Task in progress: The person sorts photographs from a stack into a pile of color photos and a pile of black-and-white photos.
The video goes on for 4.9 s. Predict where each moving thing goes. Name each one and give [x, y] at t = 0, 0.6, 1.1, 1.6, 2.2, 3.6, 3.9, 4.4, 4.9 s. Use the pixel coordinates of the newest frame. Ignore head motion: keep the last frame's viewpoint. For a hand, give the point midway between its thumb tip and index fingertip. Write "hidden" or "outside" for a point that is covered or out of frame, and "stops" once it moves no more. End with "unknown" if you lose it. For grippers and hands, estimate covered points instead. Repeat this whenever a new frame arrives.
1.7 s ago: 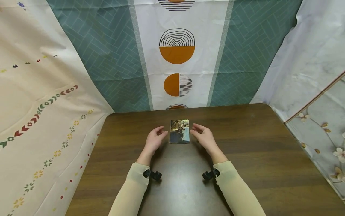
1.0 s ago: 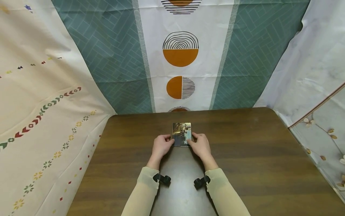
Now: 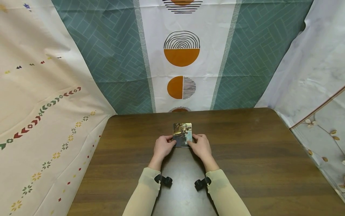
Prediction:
color photo with golden and teal scene: [182, 135] [182, 134] [185, 131] [204, 130] [219, 134] [222, 134] stops
left hand: [173, 138] [172, 137] [176, 136] [195, 136] [210, 139] stops
right hand: [189, 138] [188, 137] [191, 134] [211, 134] [226, 137] [229, 137] [229, 138] [230, 138] [231, 135]

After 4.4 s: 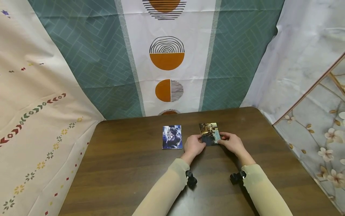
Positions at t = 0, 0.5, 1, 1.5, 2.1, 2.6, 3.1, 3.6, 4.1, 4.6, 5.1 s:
left hand: [202, 139] [201, 139] [194, 139] [180, 138] [163, 138] [159, 140] [161, 141] stops
right hand: [217, 137] [218, 134] [210, 134] [204, 134] [196, 135] [191, 136] [182, 140] [180, 140] stops

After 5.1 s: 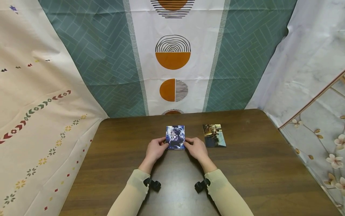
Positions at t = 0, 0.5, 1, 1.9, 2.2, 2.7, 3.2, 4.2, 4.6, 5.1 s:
blue and purple color photo: [175, 137] [175, 137] [175, 137] [175, 136] [177, 135] [181, 135] [194, 133] [210, 134] [213, 135] [214, 135]
left hand: [165, 141] [165, 141] [165, 141] [166, 141] [167, 140] [171, 140] [185, 138] [202, 140] [205, 142] [207, 143]
right hand: [183, 141] [182, 140] [182, 141] [183, 140] [184, 140] [189, 139] [202, 138] [219, 139] [222, 139] [223, 139]

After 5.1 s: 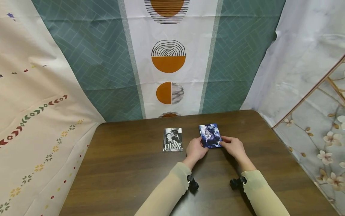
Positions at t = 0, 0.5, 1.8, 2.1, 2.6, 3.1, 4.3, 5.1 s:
left hand: [204, 144] [204, 143] [203, 143] [203, 142] [194, 138] [174, 138] [163, 143] [163, 143]
right hand: [219, 140] [219, 141] [219, 140] [220, 139] [212, 138] [199, 138] [180, 142] [179, 143]

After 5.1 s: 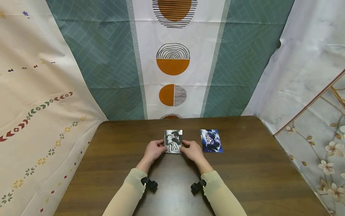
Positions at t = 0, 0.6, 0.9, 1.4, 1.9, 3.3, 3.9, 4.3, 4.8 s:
black-and-white photo of a couple with striped clothing: [173, 142] [173, 140] [174, 139] [171, 139] [161, 139] [137, 143] stops
left hand: [164, 144] [164, 143] [164, 143] [162, 143] [152, 144] [128, 147] stops
right hand: [179, 145] [179, 143] [180, 143] [177, 143] [167, 144] [142, 148] stops

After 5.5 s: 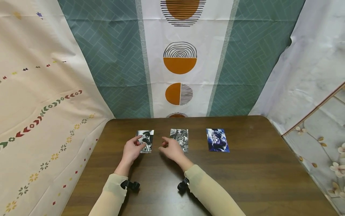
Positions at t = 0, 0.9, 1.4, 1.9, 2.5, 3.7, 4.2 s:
left hand: [142, 140] [166, 141] [169, 141] stops
right hand: [159, 142] [177, 141] [184, 141] stops

